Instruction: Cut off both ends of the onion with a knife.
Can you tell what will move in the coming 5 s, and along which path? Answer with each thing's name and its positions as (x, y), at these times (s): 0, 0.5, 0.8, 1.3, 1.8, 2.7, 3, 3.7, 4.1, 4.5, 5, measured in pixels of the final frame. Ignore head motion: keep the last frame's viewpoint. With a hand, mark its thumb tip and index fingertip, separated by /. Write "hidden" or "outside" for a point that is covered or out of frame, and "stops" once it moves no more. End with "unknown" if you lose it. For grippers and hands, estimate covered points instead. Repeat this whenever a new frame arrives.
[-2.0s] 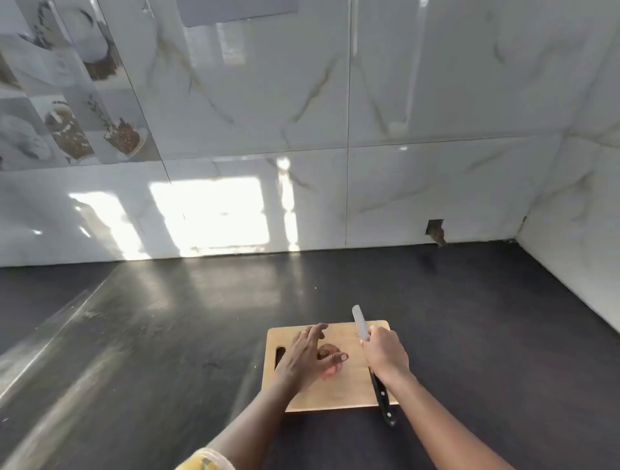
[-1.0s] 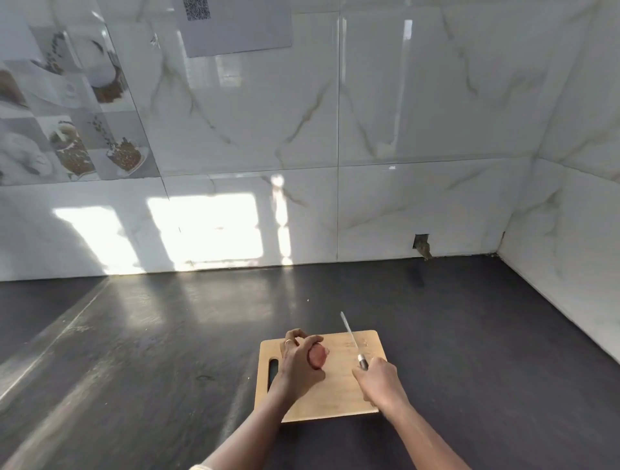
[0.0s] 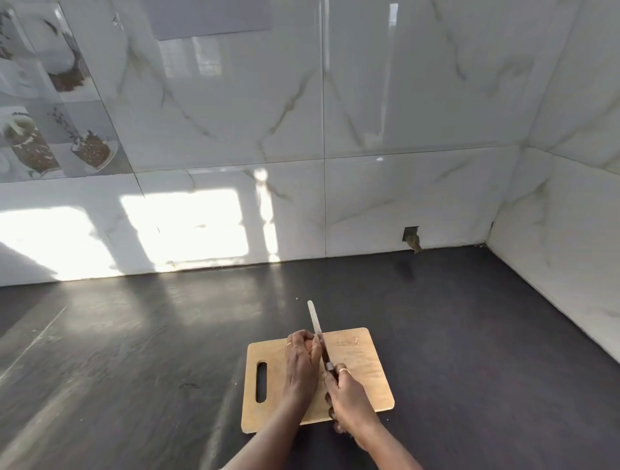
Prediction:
black-handled knife: (327, 362) (327, 364) (323, 359) (318, 345) (321, 356) (320, 355) (322, 351) (324, 361) (325, 364) (322, 358) (318, 350)
left hand: (315, 337)/(315, 341) (304, 336)/(308, 338) (303, 332)/(308, 338) (301, 334)/(306, 336) (299, 330)/(307, 333) (297, 331)/(308, 333) (298, 330)/(308, 332) (297, 326)/(310, 331) (297, 327)/(310, 331) (297, 330)/(308, 332) (311, 334)/(307, 322)
right hand: (323, 368)/(321, 376) (330, 360)/(324, 372) (327, 357)/(320, 369) (317, 351)/(320, 351) (319, 356)/(320, 349) (325, 355)/(317, 363) (326, 352)/(320, 350) (325, 368)/(321, 368) (326, 371)/(318, 375) (320, 364)/(315, 368) (321, 354)/(314, 363)

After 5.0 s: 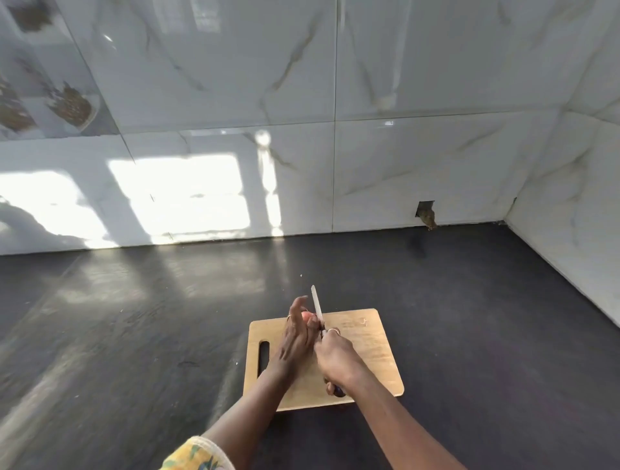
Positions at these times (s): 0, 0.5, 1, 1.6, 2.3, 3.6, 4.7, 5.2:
left hand: (316, 315)/(312, 302) (296, 309)/(303, 314) (298, 304)/(309, 310) (297, 302)/(308, 311) (299, 311)/(301, 318) (301, 294)/(315, 310) (302, 294)/(315, 308) (300, 288)/(318, 305)
right hand: (327, 336)/(319, 345) (313, 332)/(305, 334) (319, 333)/(311, 335) (326, 339)/(318, 342) (320, 345)/(309, 344) (325, 331)/(318, 323) (327, 327)/(313, 331) (318, 345)/(312, 342)

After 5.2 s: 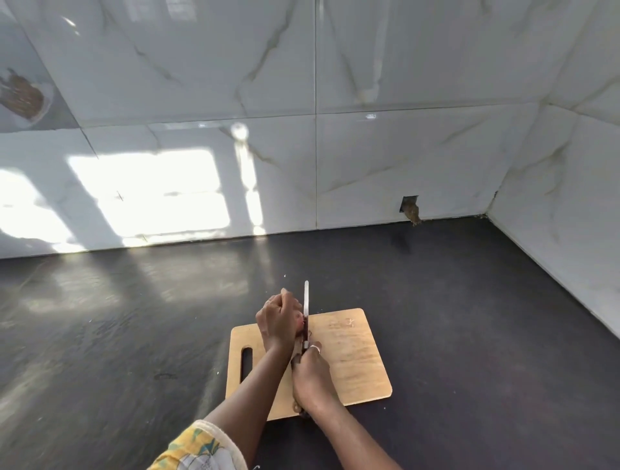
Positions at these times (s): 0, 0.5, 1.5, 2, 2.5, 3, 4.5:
red onion: (296, 321) (293, 319) (296, 318) (292, 322) (279, 332) (291, 333) (298, 340)
black-handled knife: (306, 342) (312, 338) (305, 340) (319, 342) (332, 343) (332, 340) (320, 343)
left hand: (284, 290)/(302, 307) (296, 302)/(296, 305) (301, 300)/(302, 310) (287, 303)/(299, 308) (281, 337)/(280, 308) (306, 345)/(300, 319) (309, 354)/(289, 311)
right hand: (304, 349)/(297, 346) (303, 338)/(300, 344) (307, 346)/(299, 338) (319, 353)/(321, 344) (342, 355)/(339, 340) (324, 341)/(325, 351) (304, 352)/(308, 350)

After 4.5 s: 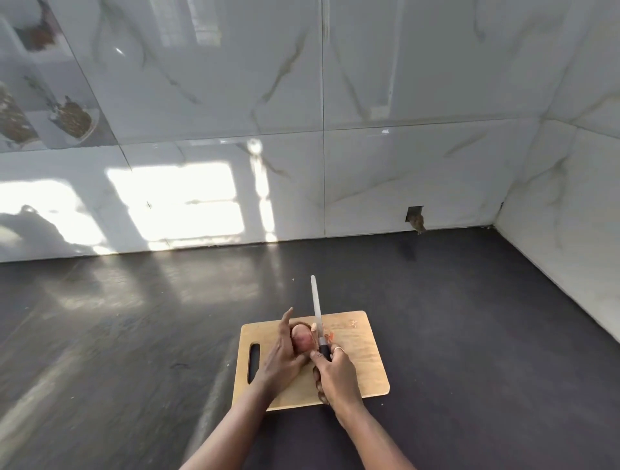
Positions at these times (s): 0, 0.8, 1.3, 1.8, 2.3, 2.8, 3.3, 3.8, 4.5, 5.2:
red onion: (302, 338) (309, 329) (309, 327) (310, 325) (310, 325) (311, 325) (308, 325) (310, 323) (308, 320) (306, 319)
left hand: (312, 352)/(295, 311) (302, 310)/(308, 320) (303, 310)/(308, 321) (305, 311)/(308, 319) (302, 310)/(305, 319) (301, 307)/(306, 316) (299, 306)/(305, 314) (301, 306)/(306, 312) (297, 305)/(301, 318) (293, 304)/(297, 316)
right hand: (307, 349)/(311, 347) (319, 343)/(320, 349) (315, 338)/(316, 335) (317, 337)/(316, 334) (318, 347)/(316, 342) (313, 358)/(310, 357) (312, 354)/(313, 351) (316, 341)/(312, 338) (313, 344)/(311, 347) (318, 343)/(312, 338)

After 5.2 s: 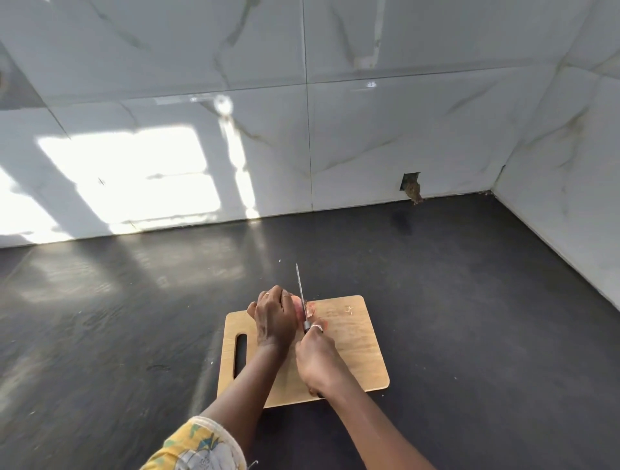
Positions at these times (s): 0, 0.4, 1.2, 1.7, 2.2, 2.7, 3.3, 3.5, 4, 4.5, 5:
black-handled knife: (306, 323) (308, 317) (313, 327) (321, 327) (312, 329) (307, 321) (307, 319) (307, 332) (305, 328) (306, 320) (305, 342)
left hand: (280, 292)/(286, 305) (284, 291)/(288, 304) (286, 288)/(291, 302) (313, 318)/(308, 285) (290, 291)/(300, 299) (291, 287)/(297, 292) (293, 291)/(298, 295) (290, 294)/(295, 296) (283, 297)/(294, 296) (282, 291)/(297, 298) (276, 285)/(292, 292)
right hand: (311, 335)/(304, 328) (314, 333)/(308, 322) (315, 338)/(305, 334) (324, 344)/(304, 335) (310, 344)/(297, 343) (305, 328)/(298, 327) (308, 328)/(299, 324) (311, 343)/(301, 342) (311, 336)/(304, 335) (311, 326)/(300, 328) (313, 355)/(301, 349)

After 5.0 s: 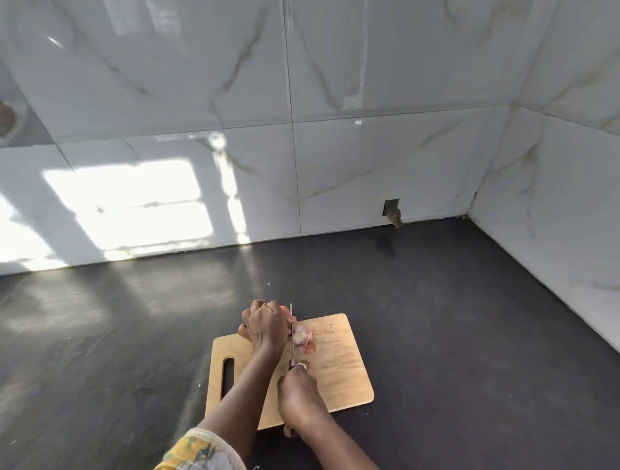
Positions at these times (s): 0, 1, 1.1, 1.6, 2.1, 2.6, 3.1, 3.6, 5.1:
red onion: (285, 319) (280, 347) (283, 348) (289, 347) (281, 353) (279, 345) (278, 344) (278, 337) (289, 341)
black-handled knife: (292, 361) (305, 371) (305, 368) (309, 351) (301, 337) (298, 351) (297, 354) (298, 368) (312, 334)
left hand: (265, 306)/(281, 313) (299, 374)/(278, 321) (286, 368)/(276, 319) (300, 360)/(282, 336) (277, 356)/(273, 331) (281, 349)/(266, 326) (278, 340)/(268, 326) (278, 325)/(285, 332) (278, 337)/(290, 325)
right hand: (299, 373)/(288, 369) (303, 382)/(302, 383) (303, 381)/(303, 381) (301, 360)/(301, 364) (284, 352)/(294, 330) (290, 352)/(290, 350) (290, 351)/(290, 372) (291, 364)/(290, 387) (272, 357)/(289, 340)

